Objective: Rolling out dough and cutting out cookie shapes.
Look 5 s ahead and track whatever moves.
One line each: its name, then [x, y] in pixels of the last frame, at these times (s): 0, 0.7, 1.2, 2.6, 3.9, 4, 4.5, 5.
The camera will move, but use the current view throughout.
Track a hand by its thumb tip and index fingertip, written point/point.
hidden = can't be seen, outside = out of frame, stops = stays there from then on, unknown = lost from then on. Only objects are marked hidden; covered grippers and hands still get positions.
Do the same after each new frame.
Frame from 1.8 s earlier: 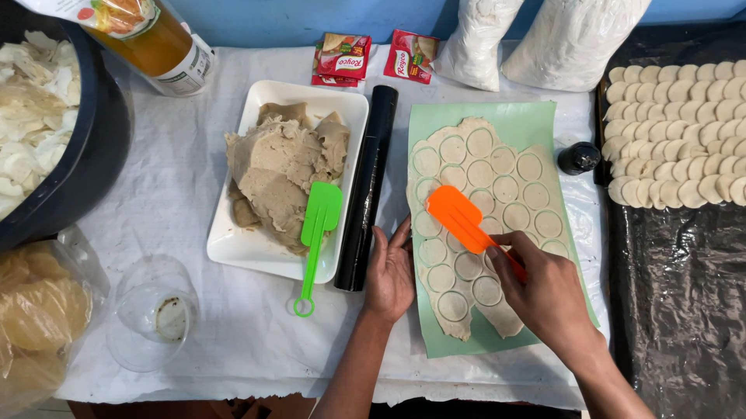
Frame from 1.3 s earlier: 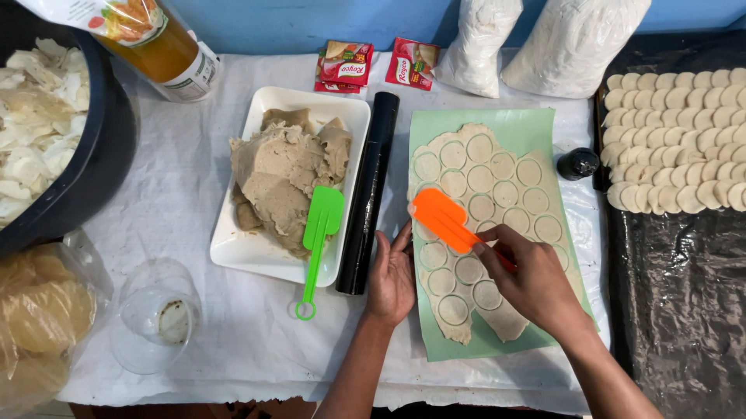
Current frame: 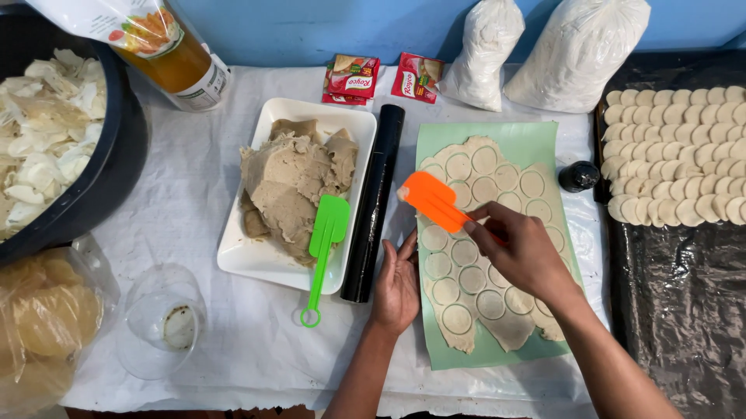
orange spatula: [443, 209] [346, 141] [459, 184] [468, 235] [496, 252] [491, 253] [490, 252] [483, 254]
small dough scrap: [403, 193] [318, 127] hidden hidden hidden hidden hidden hidden
left hand: [385, 242]/[429, 224] [386, 243]/[422, 227] [406, 241]/[431, 220] [381, 237]/[433, 220] [408, 244]/[427, 222] stops
right hand: [469, 226]/[472, 223] [389, 182]/[372, 151] [495, 229]/[489, 208] [495, 258]/[499, 250] [525, 281]/[525, 264] [520, 281]/[519, 265] [518, 281]/[517, 262] [507, 279]/[508, 263]

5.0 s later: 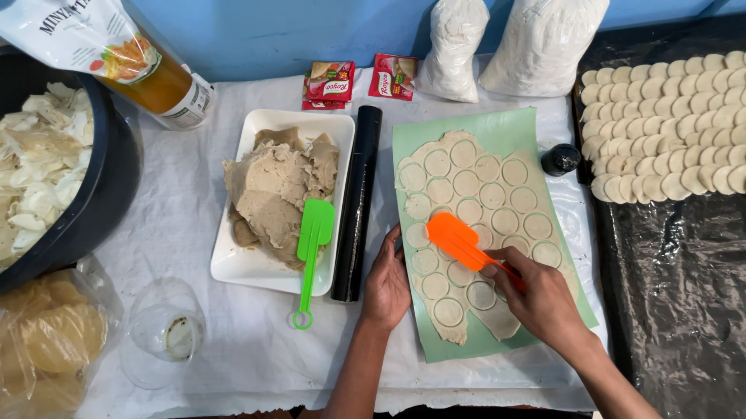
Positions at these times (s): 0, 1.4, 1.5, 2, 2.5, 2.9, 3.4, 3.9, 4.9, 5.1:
orange spatula: [465, 248] [490, 238] [488, 237] [488, 238] [485, 238] [553, 252] [682, 262] [662, 240] [545, 254] [525, 251]
green plastic mat: [480, 234] [479, 235] [479, 235] [481, 234] [484, 234] [478, 240] [478, 261] [498, 275] stops
rolled dough sheet with cut circles: [480, 233] [480, 233] [480, 233] [480, 233] [480, 233] [497, 246] [523, 271] [543, 282] [536, 279] [529, 278]
round dough cutout: [441, 214] [441, 214] [441, 214] [441, 214] [441, 217] [518, 222] [654, 219] [624, 203] stops
left hand: [386, 243]/[409, 220] [386, 242]/[408, 219] [386, 242]/[409, 219] [387, 242]/[409, 219] [390, 241]/[409, 219] [402, 245]/[410, 225] [399, 263]/[412, 245] [414, 273]/[423, 256] [423, 272]/[429, 246] [424, 271]/[428, 247]
right hand: [489, 272]/[490, 255] [514, 268]/[517, 251] [513, 266]/[516, 250] [510, 263]/[515, 253] [508, 263]/[507, 255] [574, 285]/[570, 278] [701, 294]/[703, 287] [683, 265]/[684, 261] [571, 285]/[574, 266] [550, 285]/[553, 265]

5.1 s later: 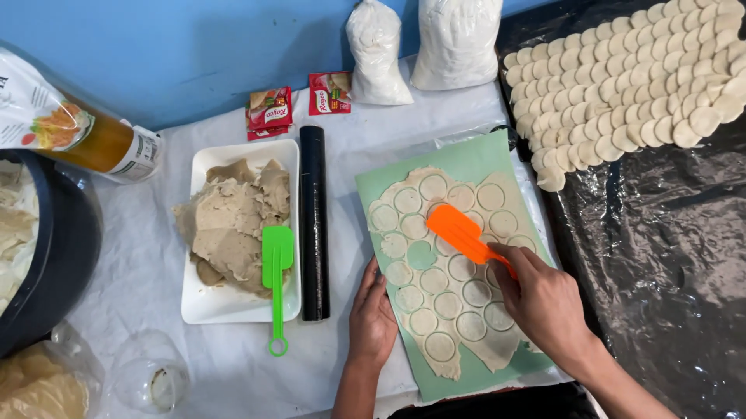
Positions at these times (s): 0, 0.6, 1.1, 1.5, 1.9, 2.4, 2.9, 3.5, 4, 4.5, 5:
orange spatula: [466, 240] [460, 239] [463, 241] [580, 221] [602, 203] [618, 208] [494, 230] [465, 220] [459, 224] [490, 221] [611, 202]
green plastic mat: [457, 264] [461, 265] [463, 266] [468, 280] stops
rolled dough sheet with cut circles: [456, 270] [458, 270] [460, 272] [464, 286] stops
round dough cutout: [414, 227] [414, 227] [414, 227] [543, 189] [561, 169] [560, 176] stops
round dough cutout: [408, 200] [408, 200] [408, 200] [408, 200] [408, 200] [408, 200] [408, 200] [408, 200] [408, 200] [444, 200] [573, 168]
right hand: [494, 268]/[494, 248] [486, 264]/[488, 247] [489, 263]/[485, 254] [599, 246]/[598, 240] [623, 227]/[622, 224] [634, 235]/[641, 224] [520, 252]/[522, 236] [489, 245]/[490, 227] [484, 244]/[483, 225] [515, 243]/[511, 233] [630, 228]/[635, 222]

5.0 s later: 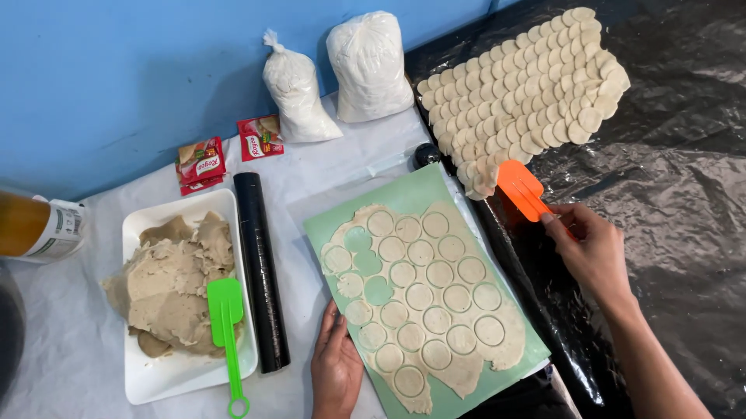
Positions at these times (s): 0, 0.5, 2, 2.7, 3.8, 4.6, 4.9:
orange spatula: [528, 198] [535, 200] [379, 259] [459, 225] [545, 198] [457, 240] [451, 237]
round dough cutout: [337, 258] [337, 258] [337, 258] [414, 209] [500, 176] stops
right hand: [547, 218]/[551, 212] [552, 220]/[560, 208] [406, 274]/[402, 256] [482, 247]/[476, 235] [560, 222]/[565, 205] [483, 266]/[481, 247] [475, 261]/[475, 244]

